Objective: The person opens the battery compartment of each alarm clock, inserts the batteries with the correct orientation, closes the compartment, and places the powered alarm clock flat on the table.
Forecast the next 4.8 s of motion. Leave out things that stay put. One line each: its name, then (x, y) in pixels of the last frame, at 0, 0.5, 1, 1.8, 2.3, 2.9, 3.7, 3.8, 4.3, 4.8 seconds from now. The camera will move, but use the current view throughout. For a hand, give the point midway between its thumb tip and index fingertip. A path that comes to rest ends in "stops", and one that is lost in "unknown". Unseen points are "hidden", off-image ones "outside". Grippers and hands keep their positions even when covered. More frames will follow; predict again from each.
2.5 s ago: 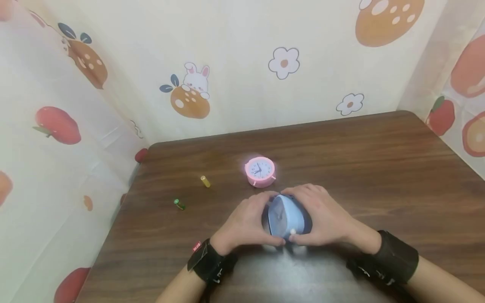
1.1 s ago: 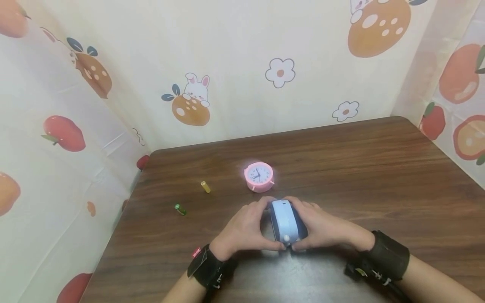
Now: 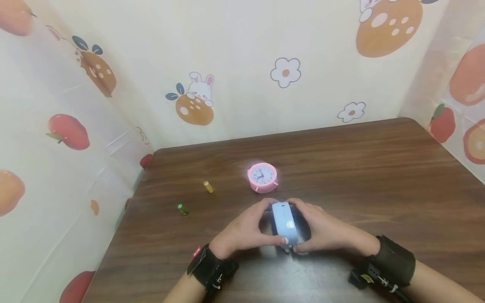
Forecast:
left hand: (285, 223) (280, 223) (280, 227) (280, 229) (280, 232) (279, 234) unknown
right hand: (289, 226) (288, 226) (289, 229) (288, 230) (288, 231) (288, 233) (287, 233) (286, 233) (286, 233) (285, 241)

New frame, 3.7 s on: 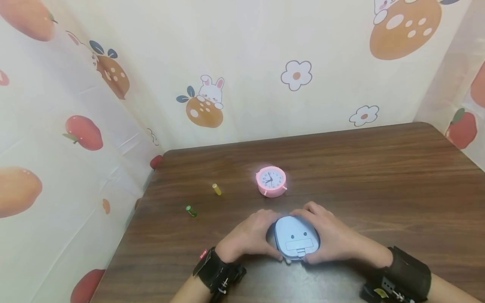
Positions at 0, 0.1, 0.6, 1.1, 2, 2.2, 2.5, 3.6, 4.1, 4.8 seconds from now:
right hand: (296, 238) (295, 238) (295, 239) (294, 246) (297, 253) (300, 255) (302, 255) (298, 249) stops

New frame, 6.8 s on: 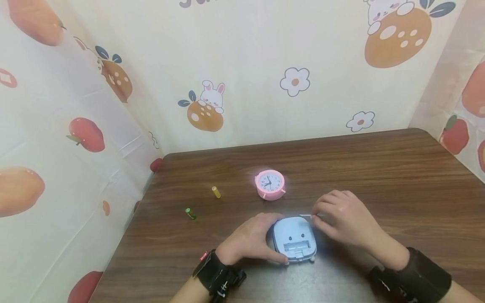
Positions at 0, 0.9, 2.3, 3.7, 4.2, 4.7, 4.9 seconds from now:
blue battery cover: (311, 216) (321, 207) (329, 208) (333, 209) (334, 208) stops
right hand: (316, 219) (326, 209) (333, 209) (337, 213) (339, 213) (333, 206) (324, 209)

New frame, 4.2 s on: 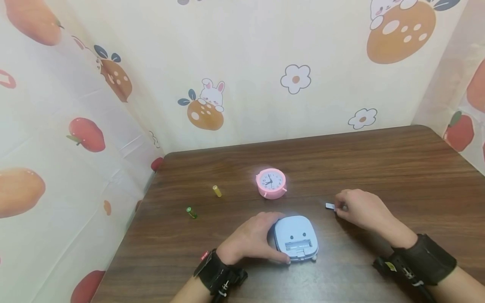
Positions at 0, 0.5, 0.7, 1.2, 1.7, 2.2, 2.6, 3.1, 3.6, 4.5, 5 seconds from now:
left hand: (290, 239) (290, 239) (290, 239) (291, 240) (290, 235) (281, 218) (268, 206) (251, 193) (233, 180) (219, 178) (217, 181)
right hand: (341, 211) (335, 205) (326, 208) (309, 232) (307, 239) stops

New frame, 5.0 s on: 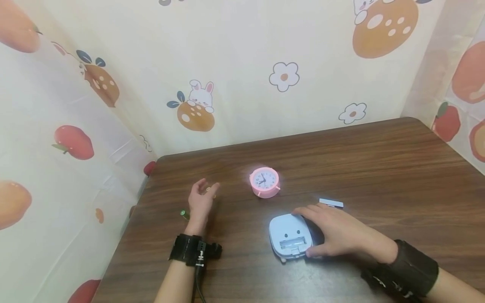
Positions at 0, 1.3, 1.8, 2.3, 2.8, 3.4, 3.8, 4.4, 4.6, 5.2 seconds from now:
yellow battery: hidden (209, 191) (211, 187) (215, 186) (224, 187) (237, 192) (244, 195) (258, 201) (262, 203) (274, 213)
left hand: (210, 182) (209, 191) (210, 187) (216, 186) (225, 187) (238, 192) (245, 195) (260, 203) (263, 204) (277, 216)

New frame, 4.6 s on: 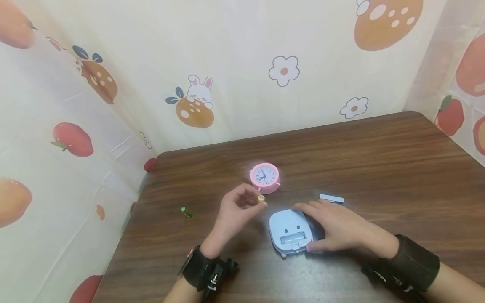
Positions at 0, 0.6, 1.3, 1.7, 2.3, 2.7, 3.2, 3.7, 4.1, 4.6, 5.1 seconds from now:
yellow battery: (261, 199) (273, 210) (285, 220) (288, 223) (293, 229) (295, 232) (297, 235) stops
left hand: (263, 201) (277, 212) (289, 223) (292, 227) (298, 234) (299, 236) (301, 238) (301, 238) (303, 237) (304, 245) (282, 229)

